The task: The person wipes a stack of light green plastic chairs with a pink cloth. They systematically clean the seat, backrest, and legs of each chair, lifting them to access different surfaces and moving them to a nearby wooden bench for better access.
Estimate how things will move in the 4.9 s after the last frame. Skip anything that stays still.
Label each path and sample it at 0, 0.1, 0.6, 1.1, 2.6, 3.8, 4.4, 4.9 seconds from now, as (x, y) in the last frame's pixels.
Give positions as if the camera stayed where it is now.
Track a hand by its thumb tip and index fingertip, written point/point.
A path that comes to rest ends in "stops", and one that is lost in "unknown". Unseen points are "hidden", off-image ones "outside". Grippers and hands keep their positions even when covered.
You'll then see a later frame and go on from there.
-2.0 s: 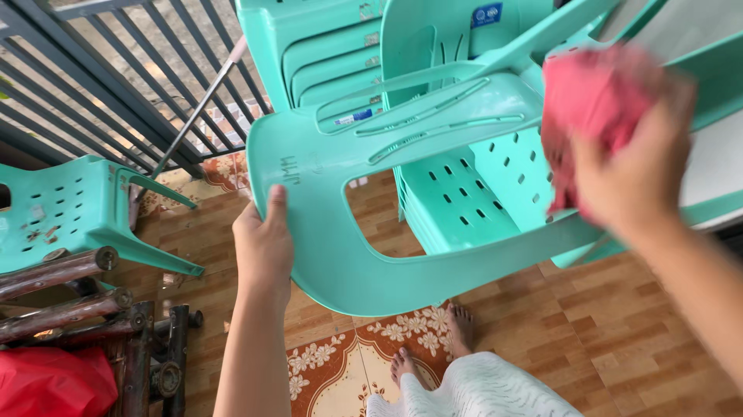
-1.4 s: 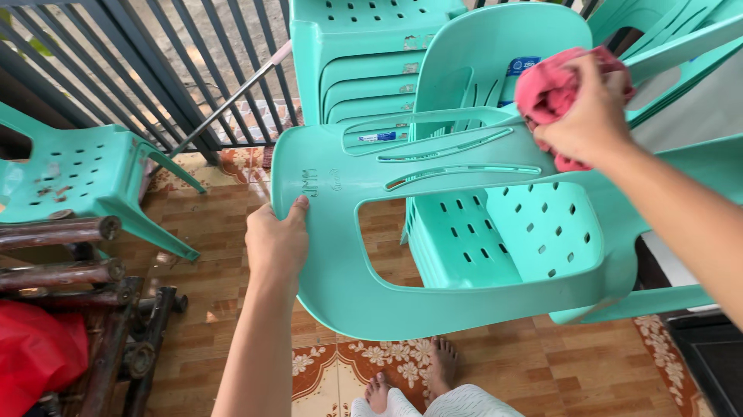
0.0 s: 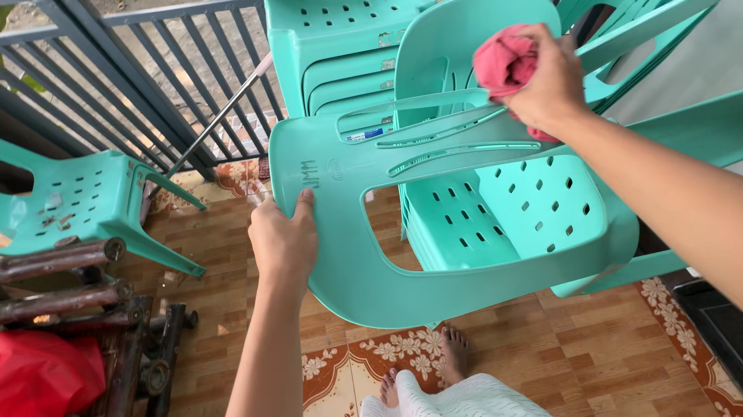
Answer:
pink cloth: (507, 67) (493, 68) (570, 105) (588, 129) (300, 164) (632, 207) outside outside
light green plastic chair: (517, 180) (521, 175) (522, 182) (521, 184) (510, 183) (559, 184) (711, 244) outside
left hand: (306, 193)/(303, 205) (305, 194)/(305, 205) (307, 195)/(307, 209) (301, 198)/(301, 213) (271, 192)/(295, 215) (347, 264)/(334, 241) (466, 236)/(589, 283) unknown
right hand: (498, 97)/(517, 39) (493, 102)/(506, 44) (606, 132)/(568, 96) (561, 147)/(554, 112) (298, 199)/(287, 164) (668, 171)/(632, 166) outside outside

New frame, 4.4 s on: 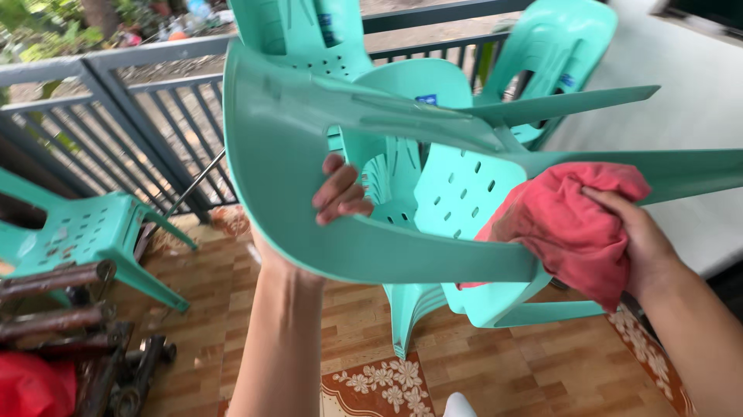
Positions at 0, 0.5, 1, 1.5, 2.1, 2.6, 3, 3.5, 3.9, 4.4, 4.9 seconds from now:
pink cloth: (569, 226) (713, 355) outside outside outside outside outside (552, 20) (508, 63) (503, 138) (524, 116)
light green plastic chair: (459, 185) (598, 282) outside outside outside (733, 256) (514, 125) (432, 98) (415, 114) (406, 131) (424, 125)
left hand: (270, 156)/(320, 172) (514, 3)/(636, 156) outside outside (456, 286)/(458, 287) outside/(489, 61) outside (313, 20)/(313, 45) (302, 75)/(306, 96) (320, 131)/(320, 150) (345, 122)/(342, 141)
right hand: (593, 189)/(566, 189) outside outside outside outside outside outside outside (459, 26)/(491, 31) (463, 112)/(478, 119) (475, 97)/(499, 101)

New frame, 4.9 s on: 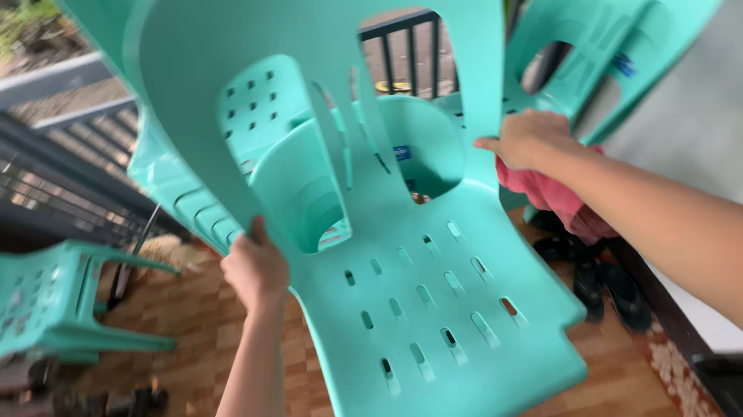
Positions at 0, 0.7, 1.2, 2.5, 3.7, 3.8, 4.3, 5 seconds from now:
pink cloth: (555, 191) (426, 323) outside outside (54, 215) (77, 208) (117, 221) (121, 222)
light green plastic chair: (389, 214) (377, 251) (377, 251) hidden hidden hidden hidden hidden
left hand: (259, 212)/(260, 233) (348, 328)/(339, 323) outside outside (24, 241)/(43, 249) (52, 252)/(59, 259) (104, 267)/(88, 270) (9, 333)/(2, 353)
right hand: (479, 148)/(517, 152) (376, 314)/(382, 289) outside outside (41, 198)/(58, 216) (62, 194)/(81, 210) (104, 206)/(115, 220) (100, 211)/(117, 223)

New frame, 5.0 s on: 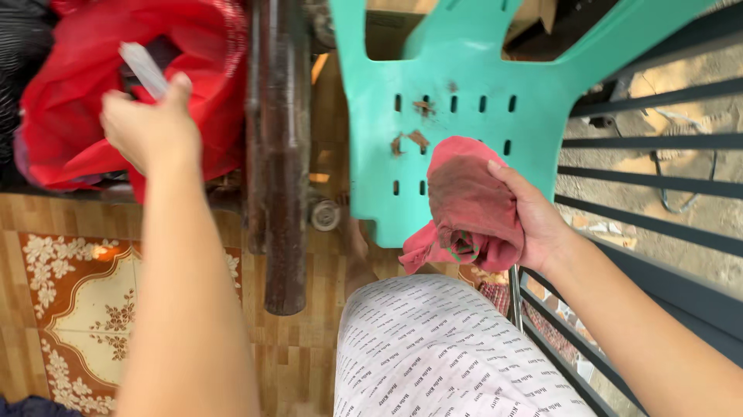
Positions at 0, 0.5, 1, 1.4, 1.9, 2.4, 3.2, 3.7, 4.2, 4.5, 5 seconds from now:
pink cloth: (468, 206) (468, 221) (499, 257) (503, 254) (516, 234) (572, 190) (527, 188) (540, 201) (598, 168) (692, 162) outside
light green plastic chair: (447, 98) (447, 98) (447, 98) (447, 98) (447, 98) (447, 98) (429, 166) (429, 182) (455, 110) (587, 47) outside
left hand: (192, 84)/(152, 98) (371, 202)/(366, 186) (431, 189)/(439, 155) (412, 180)/(427, 151) (451, 228)/(467, 211) (458, 247)/(467, 234) (332, 166)/(331, 183) (324, 175)/(324, 192) (267, 118)/(279, 177) (236, 66)/(302, 138) (230, 14)/(296, 108)
right hand: (493, 163)/(464, 178) (493, 186)/(467, 196) (522, 222)/(497, 229) (532, 222)/(504, 229) (548, 204)/(522, 205) (618, 165)/(577, 155) (548, 166)/(526, 169) (574, 178)/(547, 182) (652, 124)/(611, 165) outside/(712, 134) outside

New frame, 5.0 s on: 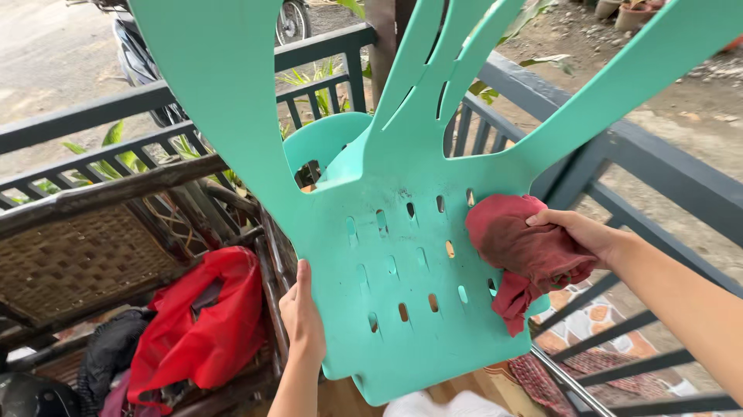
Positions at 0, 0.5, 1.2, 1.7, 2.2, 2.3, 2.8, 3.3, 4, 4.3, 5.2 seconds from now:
pink cloth: (525, 249) (537, 269) (571, 390) outside outside outside hidden hidden hidden hidden hidden
light green plastic chair: (409, 220) (425, 231) (384, 334) outside outside outside hidden hidden hidden hidden hidden
left hand: (302, 263)/(323, 292) (323, 262)/(324, 265) (324, 284)/(314, 320) (281, 354)/(291, 370) outside outside outside outside unknown
right hand: (534, 221)/(524, 248) (554, 246)/(532, 271) (624, 361)/(589, 356) outside outside outside unknown

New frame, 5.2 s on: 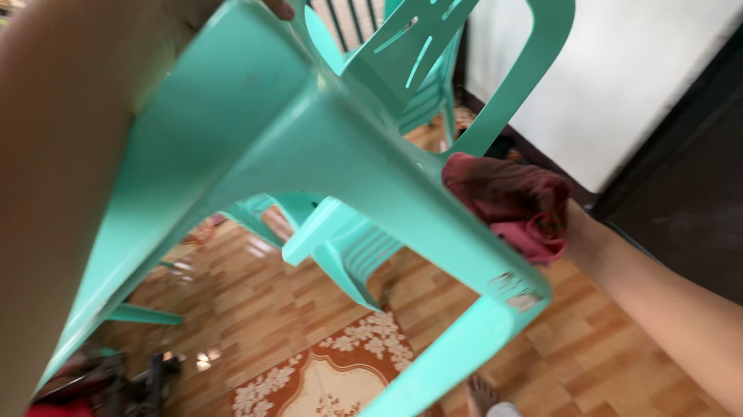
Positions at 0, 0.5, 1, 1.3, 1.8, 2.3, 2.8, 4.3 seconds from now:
pink cloth: (511, 203) (388, 193) (325, 101) (290, 95) (280, 97) (337, 169) (344, 176) (374, 190)
light green plastic chair: (371, 139) (309, 128) (304, 121) (293, 126) (279, 131) (290, 125) (284, 124) (294, 125)
left hand: (255, 22)/(245, 40) (275, 40)/(250, 56) (271, 62)/(280, 100) (249, 85)/(270, 113) (254, 67)/(237, 60) (257, 62)/(256, 54) stops
right hand: (489, 184)/(466, 192) (398, 159)/(373, 171) (331, 89)/(317, 97) (282, 79)/(282, 82) (264, 79)/(264, 80) (314, 151)/(321, 152) (327, 170)/(335, 157) (366, 190)/(365, 183)

